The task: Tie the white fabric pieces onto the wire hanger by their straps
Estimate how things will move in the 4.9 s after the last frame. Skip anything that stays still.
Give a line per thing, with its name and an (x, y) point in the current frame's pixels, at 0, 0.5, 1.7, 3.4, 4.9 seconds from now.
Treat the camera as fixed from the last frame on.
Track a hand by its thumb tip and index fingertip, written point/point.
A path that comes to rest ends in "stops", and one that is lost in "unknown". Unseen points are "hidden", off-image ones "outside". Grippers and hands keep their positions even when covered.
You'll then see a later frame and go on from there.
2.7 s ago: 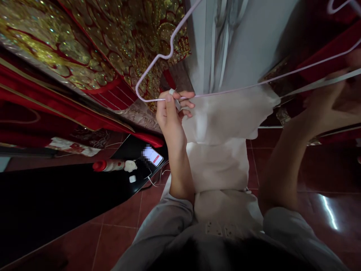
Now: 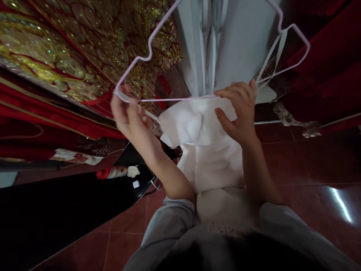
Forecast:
pink wire hanger: (209, 96) (216, 92) (222, 92) (225, 90) (213, 91)
left hand: (129, 94)/(122, 85) (159, 93)/(171, 101) (128, 105)/(126, 94) (159, 97)/(166, 100) (146, 88)/(161, 103)
right hand: (217, 111)/(213, 96) (271, 75)/(277, 59) (231, 106)/(234, 88) unknown

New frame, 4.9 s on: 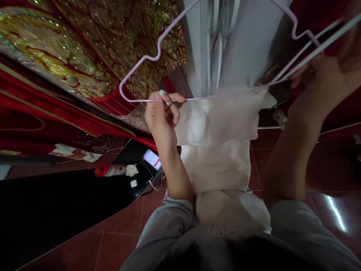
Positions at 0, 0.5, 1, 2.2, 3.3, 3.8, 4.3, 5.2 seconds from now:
pink wire hanger: (220, 95) (227, 96) (231, 95) (228, 93) (212, 97) (217, 96) (226, 95) (239, 92)
left hand: (155, 88)/(168, 103) (156, 105)/(160, 99) (177, 78)/(165, 65) (168, 94)/(173, 98) (161, 93)/(164, 90) (175, 90)/(181, 100) (172, 93)/(182, 100) (177, 70)/(157, 68)
right hand: (306, 55)/outside (239, 105)/(246, 89) (238, 108)/(246, 91) (235, 107)/(240, 81) (226, 119)/(223, 108) (265, 86)/(257, 83) (266, 90)/(286, 42) (243, 114)/(272, 75)

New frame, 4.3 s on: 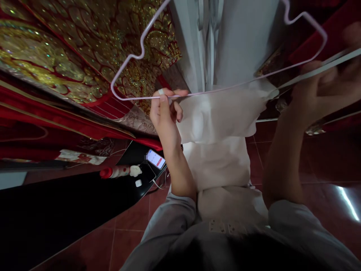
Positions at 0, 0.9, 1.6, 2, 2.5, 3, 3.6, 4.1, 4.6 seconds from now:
pink wire hanger: (217, 90) (229, 86) (217, 88) (225, 89) (222, 90) (218, 94) (220, 92) (220, 91) (223, 91)
left hand: (161, 93)/(172, 99) (163, 68)/(144, 69) (155, 83)/(149, 89) (156, 88)/(154, 94) (159, 90)/(156, 94) (176, 110)/(179, 108) (105, 104)/(105, 92) (161, 100)/(168, 102) (161, 98)/(167, 103)
right hand: (257, 81)/(275, 26) (236, 109)/(263, 64) (288, 90)/(320, 54) (274, 57)/(302, 1) (271, 67)/(292, 1) (218, 115)/(214, 97) (222, 110)/(218, 94) (235, 95)/(238, 66) unknown

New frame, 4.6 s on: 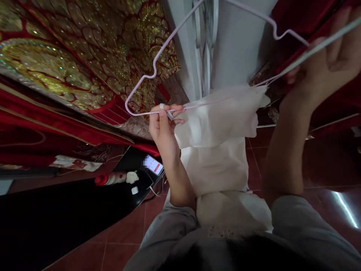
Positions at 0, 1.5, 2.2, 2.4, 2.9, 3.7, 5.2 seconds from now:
pink wire hanger: (220, 100) (221, 95) (212, 99) (216, 98) (216, 98) (214, 101) (217, 97)
left hand: (164, 105)/(169, 110) (157, 102)/(164, 105) (150, 100)/(161, 108) (156, 103)/(165, 109) (158, 103)/(168, 110) (162, 108)/(171, 111) (161, 102)/(165, 111)

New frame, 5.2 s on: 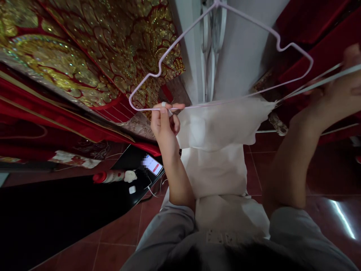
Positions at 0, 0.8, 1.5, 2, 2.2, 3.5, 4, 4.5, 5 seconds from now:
left hand: (165, 103)/(169, 112) (152, 97)/(139, 84) (151, 101)/(159, 107) (157, 105)/(160, 111) (157, 106)/(164, 112) (168, 103)/(176, 112) (169, 101)/(176, 113) (169, 102)/(177, 112) (148, 119)/(151, 116)
right hand: (358, 58)/(333, 53) (239, 111)/(238, 112) (308, 89)/(325, 78) unknown

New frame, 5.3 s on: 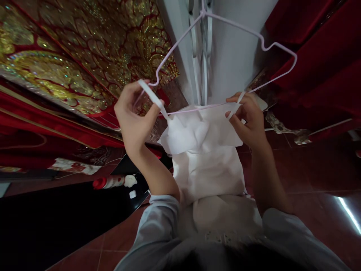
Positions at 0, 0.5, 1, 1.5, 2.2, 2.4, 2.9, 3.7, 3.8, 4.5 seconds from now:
pink wire hanger: (212, 106) (212, 104) (210, 105) (216, 106) (208, 103) (203, 104) (208, 104) (215, 103) (211, 105) (211, 102)
white fabric garment with straps: (205, 151) (208, 151) (210, 150) (208, 153) (208, 151) (209, 150) (213, 147) (207, 150) stops
left hand: (159, 97)/(150, 86) (153, 109)/(159, 113) (155, 111)/(161, 116) (172, 115)/(178, 121) (158, 109)/(167, 113) (156, 108)/(160, 112) (168, 107)/(168, 114) (157, 98)/(147, 90) (155, 88)/(148, 92) (153, 105)/(156, 111)

